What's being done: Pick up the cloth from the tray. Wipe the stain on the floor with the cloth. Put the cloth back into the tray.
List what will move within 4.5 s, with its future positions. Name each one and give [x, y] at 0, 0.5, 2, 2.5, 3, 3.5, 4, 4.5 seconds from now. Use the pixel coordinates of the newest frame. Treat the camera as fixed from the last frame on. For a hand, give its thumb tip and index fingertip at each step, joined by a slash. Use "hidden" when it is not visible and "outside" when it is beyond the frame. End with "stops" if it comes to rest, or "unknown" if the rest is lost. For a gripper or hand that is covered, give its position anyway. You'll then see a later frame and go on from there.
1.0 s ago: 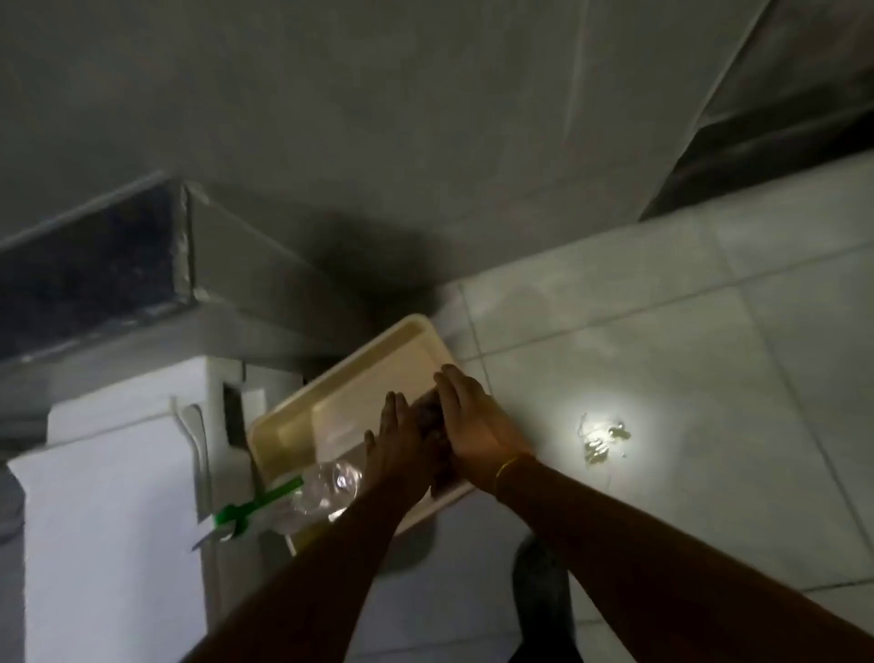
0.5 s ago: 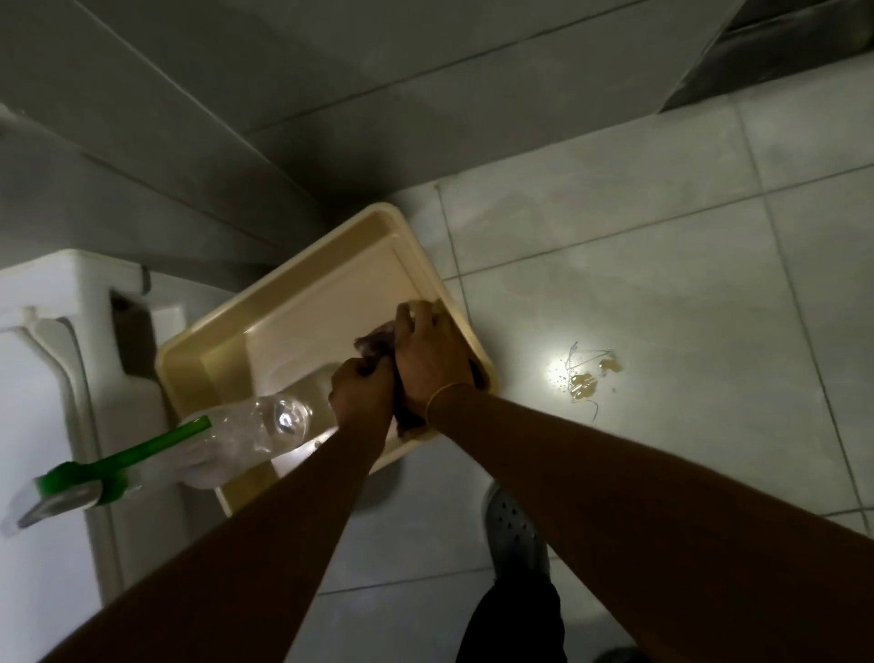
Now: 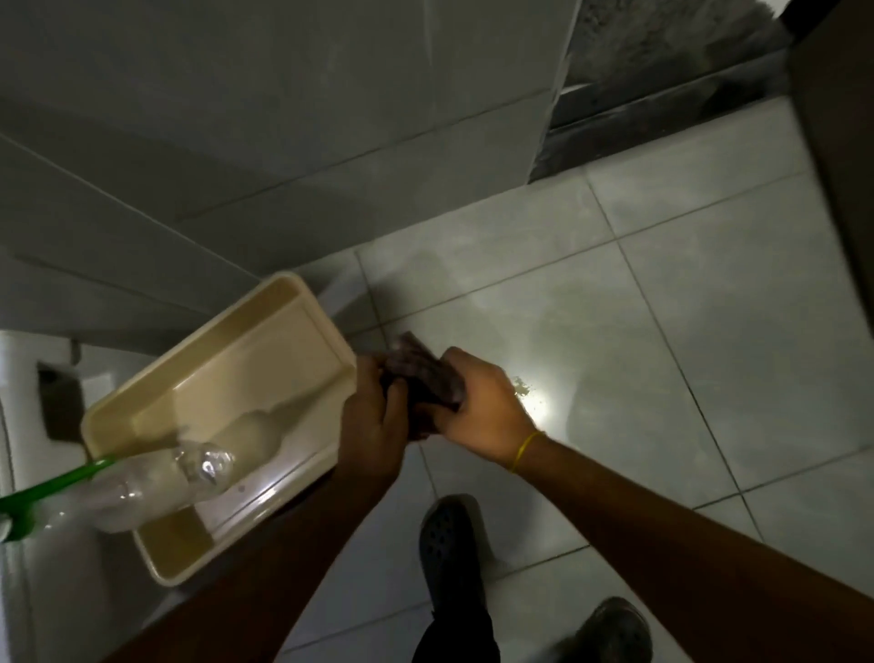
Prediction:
dark red striped cloth: [422, 381] [521, 462] [531, 458] [491, 386] [508, 349] [548, 422] [515, 450] [517, 449]
left hand: [394, 378]/[397, 374] [506, 458]/[505, 446] [491, 455]/[453, 420] [490, 453]/[453, 419] [492, 455]/[451, 419] [492, 456]/[450, 420] [490, 448]/[452, 420] [513, 446]/[507, 435]
right hand: [419, 414]/[439, 389] [524, 451]/[534, 427] [511, 483]/[522, 445] [479, 423]/[482, 385] [491, 375]/[502, 338] [534, 437]/[537, 401] [511, 486]/[503, 447] [518, 452]/[528, 444]

